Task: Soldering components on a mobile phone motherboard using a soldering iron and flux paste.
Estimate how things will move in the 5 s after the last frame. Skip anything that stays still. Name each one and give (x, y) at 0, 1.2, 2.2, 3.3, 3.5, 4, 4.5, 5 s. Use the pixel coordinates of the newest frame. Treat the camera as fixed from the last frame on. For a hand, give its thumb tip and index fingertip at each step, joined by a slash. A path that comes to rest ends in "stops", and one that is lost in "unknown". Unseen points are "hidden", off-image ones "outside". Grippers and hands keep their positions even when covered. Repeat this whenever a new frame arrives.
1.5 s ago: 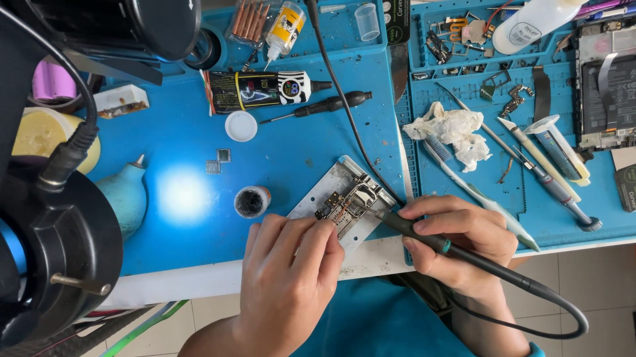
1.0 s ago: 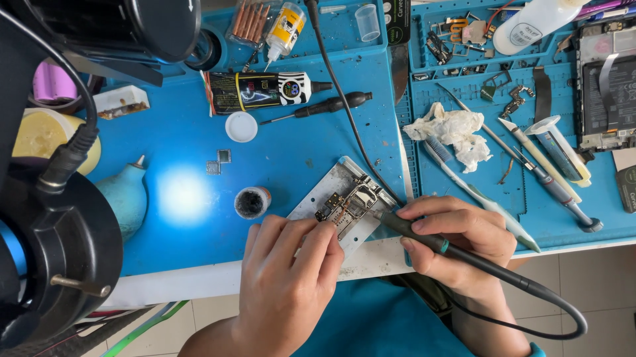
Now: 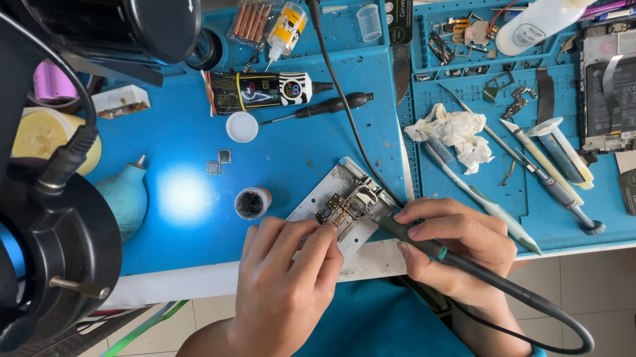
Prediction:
left hand: (334, 237)/(335, 231) (333, 234)/(332, 223) (334, 231)/(334, 227) (335, 235)/(335, 224) (336, 237)/(337, 223) (334, 231)/(336, 221) (334, 233)/(337, 217) (332, 232)/(333, 217)

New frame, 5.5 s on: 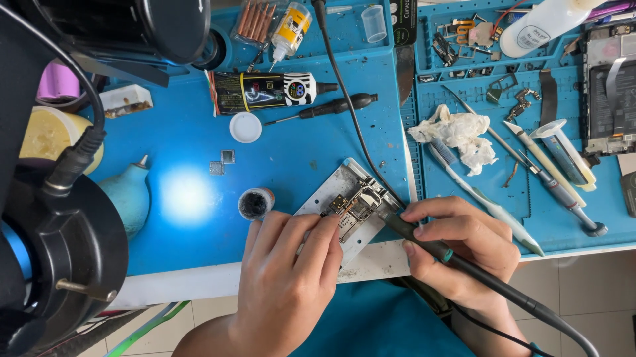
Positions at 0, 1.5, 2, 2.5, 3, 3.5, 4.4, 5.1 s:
copper desoldering wick: (343, 211) (350, 221) (347, 227) stops
left hand: (337, 234)/(336, 218) (346, 238)/(346, 229) (342, 241)/(343, 236) stops

